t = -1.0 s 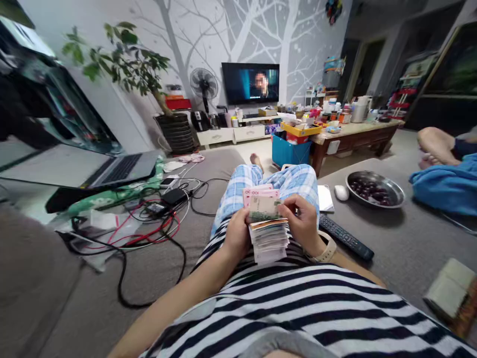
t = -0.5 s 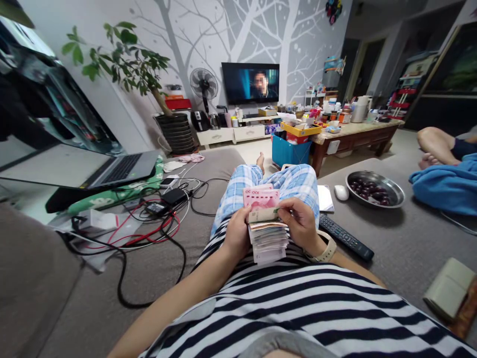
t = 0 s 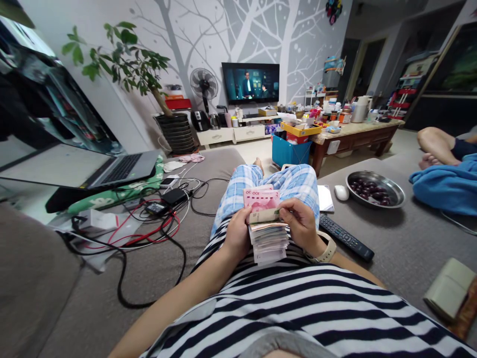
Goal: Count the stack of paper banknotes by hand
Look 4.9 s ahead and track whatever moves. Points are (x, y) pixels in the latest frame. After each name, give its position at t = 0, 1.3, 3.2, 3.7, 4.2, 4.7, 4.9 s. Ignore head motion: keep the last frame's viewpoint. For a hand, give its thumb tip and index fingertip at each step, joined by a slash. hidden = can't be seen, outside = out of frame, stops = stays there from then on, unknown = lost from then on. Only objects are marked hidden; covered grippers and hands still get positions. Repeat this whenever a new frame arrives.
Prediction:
left hand: (253, 207)/(255, 217) (259, 207)/(262, 210) unknown
right hand: (281, 211)/(278, 214) (280, 202)/(284, 212) (281, 208)/(278, 211) (282, 210)/(279, 215) (286, 212)/(278, 219) (281, 200)/(288, 211) (280, 198)/(286, 212)

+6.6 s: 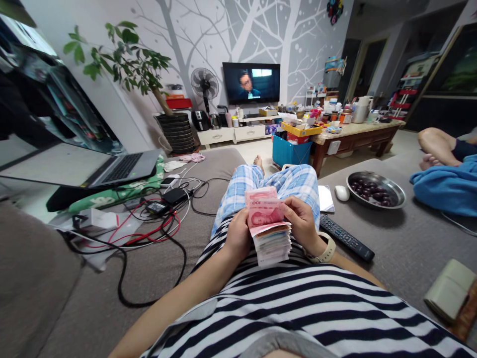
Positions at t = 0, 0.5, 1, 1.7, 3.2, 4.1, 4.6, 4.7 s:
left hand: (257, 215)/(262, 215) (260, 212)/(264, 211) (256, 203)/(260, 209) (262, 207)/(265, 205) unknown

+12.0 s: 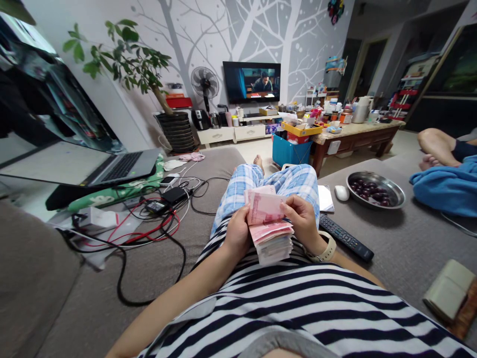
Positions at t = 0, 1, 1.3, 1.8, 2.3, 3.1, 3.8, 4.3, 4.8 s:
right hand: (281, 204)/(286, 215) (280, 208)/(280, 215) (281, 208)/(279, 215) (290, 209)/(280, 216) (281, 200)/(285, 213) (280, 206)/(284, 216) (281, 206)/(282, 214) (282, 209)/(280, 217) (283, 200)/(285, 210)

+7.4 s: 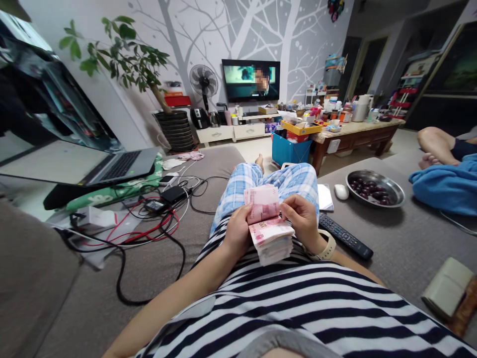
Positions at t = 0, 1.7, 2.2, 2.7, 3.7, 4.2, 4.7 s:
stack of paper banknotes: (268, 225) (268, 217) (272, 233) (270, 235) (269, 221) stops
left hand: (257, 200)/(258, 207) (259, 206)/(262, 203) (257, 211)/(262, 216) (258, 211)/(259, 207) (254, 201)/(254, 205) (258, 204)/(258, 204) (254, 204)/(256, 206)

